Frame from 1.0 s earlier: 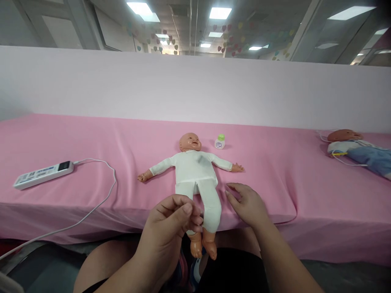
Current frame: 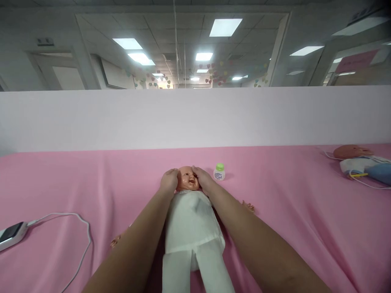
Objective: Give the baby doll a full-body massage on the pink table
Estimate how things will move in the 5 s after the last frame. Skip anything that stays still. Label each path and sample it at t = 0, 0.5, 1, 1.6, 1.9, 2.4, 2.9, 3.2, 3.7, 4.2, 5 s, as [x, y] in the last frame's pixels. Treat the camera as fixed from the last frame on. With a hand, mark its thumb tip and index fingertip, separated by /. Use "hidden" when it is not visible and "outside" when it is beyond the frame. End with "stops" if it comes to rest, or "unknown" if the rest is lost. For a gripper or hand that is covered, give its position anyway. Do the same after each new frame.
right hand: [192, 165]/[189, 170] [186, 171]/[188, 165] [191, 171]/[189, 164] [187, 171]/[187, 165] [191, 170]/[189, 165] [189, 173]/[188, 166] [188, 172]/[189, 165] [190, 172]/[189, 165] [190, 174]/[188, 165] [188, 173]/[187, 166] [191, 174]/[189, 165]

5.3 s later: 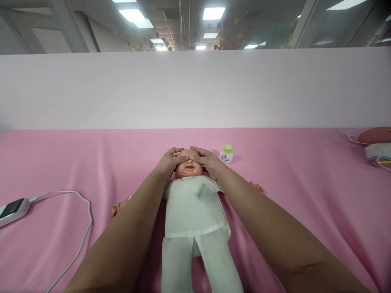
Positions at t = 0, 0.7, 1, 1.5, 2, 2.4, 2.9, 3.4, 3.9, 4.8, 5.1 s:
baby doll in white outfit: [193, 210] [192, 210] [193, 210] [194, 211] [194, 212] [193, 211] [194, 212] [193, 212] [192, 196] stops
right hand: [191, 158]/[190, 147] [193, 153]/[191, 146] [196, 158]/[193, 147] [191, 154]/[191, 147] [196, 159]/[191, 148] [191, 159]/[190, 149] [195, 157]/[191, 149] [190, 178]/[192, 145] [190, 154]/[190, 144] [195, 152]/[192, 144] unknown

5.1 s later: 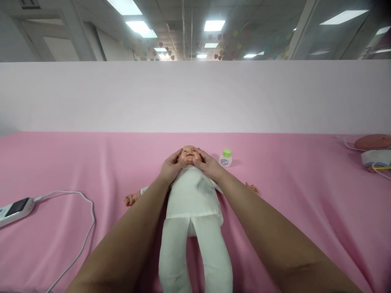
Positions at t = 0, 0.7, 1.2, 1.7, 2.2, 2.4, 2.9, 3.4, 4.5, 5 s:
left hand: [186, 158]/[183, 150] [185, 161]/[182, 150] [191, 163]/[182, 149] [188, 161]/[182, 149] [187, 159]/[183, 149] [192, 164]/[182, 149] [190, 163]/[182, 150] [187, 158]/[182, 150] [183, 156]/[182, 150] [190, 163]/[181, 149]

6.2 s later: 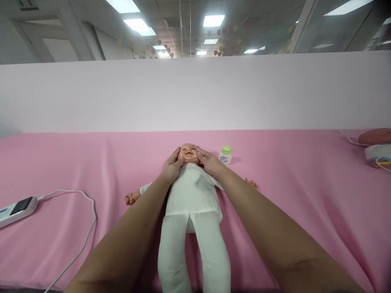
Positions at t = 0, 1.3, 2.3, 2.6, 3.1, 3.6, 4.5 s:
right hand: [194, 153]/[192, 145] [221, 153]/[218, 150] [159, 224]/[163, 182] [157, 234]/[160, 192] [164, 217]/[172, 177] [153, 257]/[159, 185] [158, 256]/[157, 189]

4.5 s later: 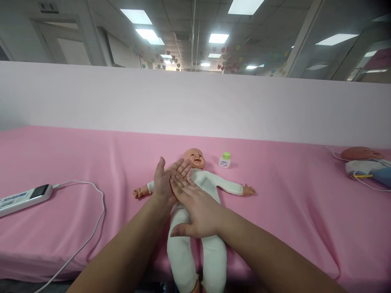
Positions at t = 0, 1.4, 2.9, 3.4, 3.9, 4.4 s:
left hand: [161, 157]/[181, 156] [168, 160]/[182, 161] [185, 184]/[187, 173] [185, 184]/[186, 173] [189, 195]/[191, 180] [206, 208]/[208, 186]
right hand: [170, 233]/[169, 180] [202, 193]/[201, 173] [194, 231]/[182, 199] [203, 196]/[205, 173] [208, 205]/[208, 177] [209, 208]/[208, 176]

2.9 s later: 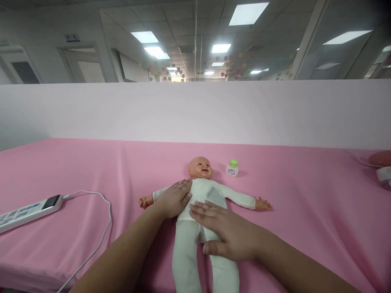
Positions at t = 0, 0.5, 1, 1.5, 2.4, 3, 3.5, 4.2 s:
left hand: [191, 195]/[193, 183] [192, 196]/[192, 183] [195, 209]/[198, 192] [214, 224]/[216, 198] [196, 194]/[193, 181] [197, 196]/[193, 182] [205, 254]/[207, 210] [206, 201]/[206, 185]
right hand: [201, 252]/[188, 213] [211, 209]/[212, 184] [217, 220]/[216, 187] [218, 224]/[215, 187] [208, 238]/[189, 228] [210, 199]/[211, 184] [216, 216]/[212, 192] [216, 222]/[212, 191]

